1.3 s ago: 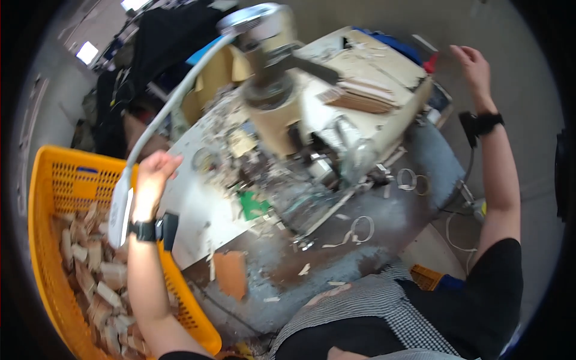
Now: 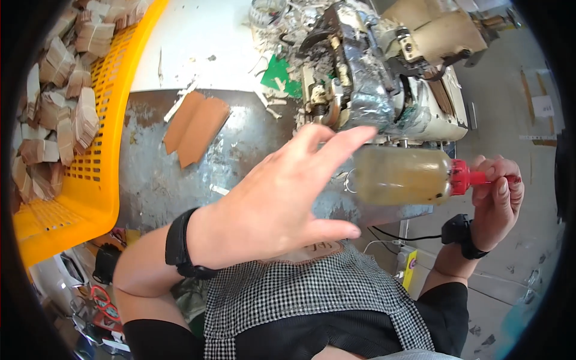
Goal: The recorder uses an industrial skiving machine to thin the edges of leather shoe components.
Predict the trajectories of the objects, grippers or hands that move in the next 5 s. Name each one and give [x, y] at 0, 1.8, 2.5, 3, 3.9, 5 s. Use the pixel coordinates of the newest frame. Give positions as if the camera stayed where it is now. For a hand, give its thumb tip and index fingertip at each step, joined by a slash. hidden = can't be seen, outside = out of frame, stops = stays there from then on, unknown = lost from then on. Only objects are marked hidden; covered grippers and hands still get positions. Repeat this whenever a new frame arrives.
oil squeeze bottle with red nozzle: [416, 176] hidden hidden [262, 47] [416, 205] [473, 126]
right hand: [499, 175]/[484, 169] [431, 145]/[447, 121] [426, 143]/[443, 116] [422, 140]/[440, 113] [453, 204]/[446, 202] [488, 144]/[491, 138]

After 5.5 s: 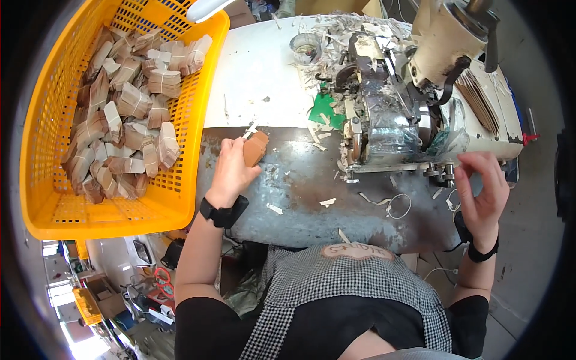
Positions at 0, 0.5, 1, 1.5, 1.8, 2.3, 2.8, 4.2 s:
stack of brown leather pieces: [252, 149] [264, 153] [362, 152] [375, 176] [369, 175] [399, 186] [414, 185] [406, 166]
left hand: [253, 166]/[244, 143] [281, 172]/[270, 147] [374, 130]/[389, 134] [379, 137]/[369, 106] [372, 139]/[364, 108] [292, 54]/[307, 41] [315, 53]/[312, 49] [377, 155]/[402, 142]
right hand: [461, 169]/[465, 155] [404, 199]/[408, 181] [365, 200]/[375, 170] [363, 210]/[406, 161] [362, 213]/[386, 170] [393, 229]/[419, 189] [403, 223]/[430, 185] [400, 190]/[414, 168]

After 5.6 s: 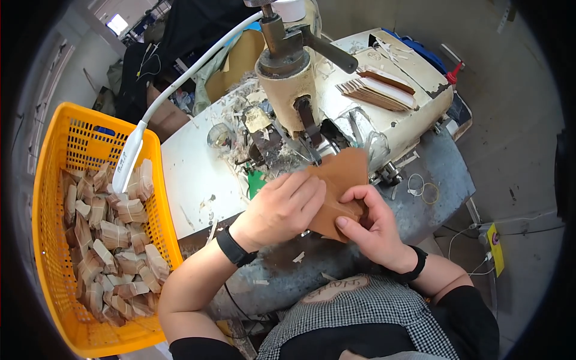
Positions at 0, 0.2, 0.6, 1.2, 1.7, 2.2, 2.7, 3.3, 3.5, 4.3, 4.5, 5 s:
stack of brown leather pieces: [337, 193] [338, 197] [337, 195] [339, 193] [338, 193] [339, 193] [339, 192] [339, 191] [340, 191] [343, 193] [340, 189] [344, 183]
right hand: [337, 222]/[343, 202] [338, 222]/[343, 202] [338, 219]/[343, 199] [341, 217]/[345, 194] [342, 216]/[345, 190] [343, 214]/[346, 185] [343, 214]/[347, 184] [344, 214]/[349, 180] [344, 212]/[349, 180] [346, 217]/[356, 188] [341, 214]/[352, 184] [346, 210]/[358, 182]

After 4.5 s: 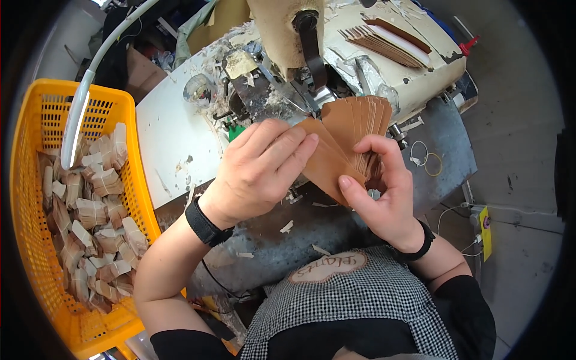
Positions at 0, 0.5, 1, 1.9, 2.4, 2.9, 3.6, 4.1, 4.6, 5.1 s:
stack of brown leather pieces: [344, 148] [349, 142] [360, 134] [354, 228] [350, 225] [297, 230] [298, 226] [293, 210] [282, 186] [299, 179]
fanned stack of tan and white leather pieces: [388, 45] [388, 45] [388, 45] [388, 45] [388, 45] [389, 43] [388, 44] [379, 43] [421, 44] [424, 29]
left hand: [285, 167]/[311, 137] [291, 166]/[314, 138] [307, 161]/[327, 137] [329, 244]/[345, 213] [338, 243]/[354, 214] [280, 244]/[290, 211] [285, 239]/[292, 212] [277, 220]/[287, 193] [274, 172]/[282, 165] [290, 157]/[290, 159]
right hand: [343, 180]/[358, 145] [349, 176]/[366, 143] [352, 174]/[366, 142] [367, 238]/[362, 211] [378, 207]/[386, 173] [405, 46]/[406, 41] [398, 32]/[402, 26] [385, 48]/[387, 22] [406, 55]/[410, 26] [365, 117]/[347, 79]

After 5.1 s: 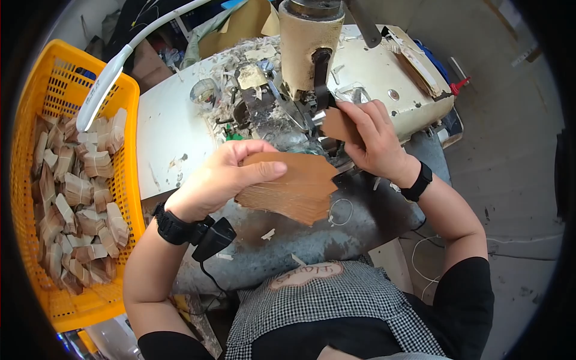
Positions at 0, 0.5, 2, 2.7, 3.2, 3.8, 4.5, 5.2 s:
stack of brown leather pieces: [288, 186] [289, 178] [281, 182] [281, 173] [278, 171] [284, 173] [275, 185] [286, 176]
left hand: [283, 166]/[282, 168] [284, 156]/[283, 160] [272, 158]/[273, 161] [277, 150]/[275, 155] [274, 147]/[273, 154] [283, 155]/[277, 160] [278, 157]/[272, 166] [291, 158]/[281, 165]
right hand: [351, 141]/[341, 105] [349, 140]/[353, 116] [355, 141]/[357, 120] [354, 147]/[352, 122] [352, 147]/[352, 129] [342, 147]/[348, 128] [356, 148]/[359, 115] [348, 146]/[344, 121]

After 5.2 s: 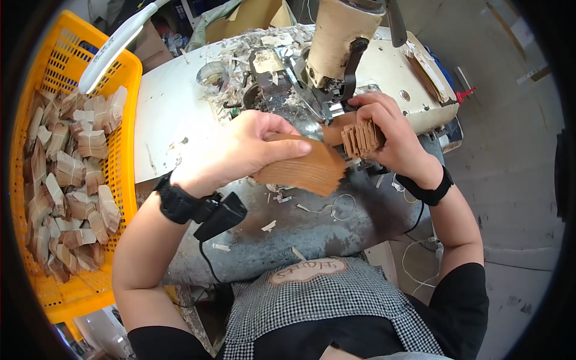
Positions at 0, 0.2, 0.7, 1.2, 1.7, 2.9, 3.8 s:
stack of brown leather pieces: [299, 165] [286, 169] [287, 162] [297, 166] [301, 171] [290, 161] [301, 151]
left hand: [306, 147]/[294, 153] [293, 143]/[284, 152] [292, 140]/[278, 146] [300, 138]/[288, 148] [308, 146]/[293, 151] [297, 145]/[288, 146] [297, 147]/[293, 137]
right hand: [359, 142]/[361, 115] [365, 143]/[377, 112] [368, 142]/[381, 107] [364, 147]/[367, 116] [363, 145]/[362, 116] [372, 142]/[376, 114] [371, 144]/[374, 118]

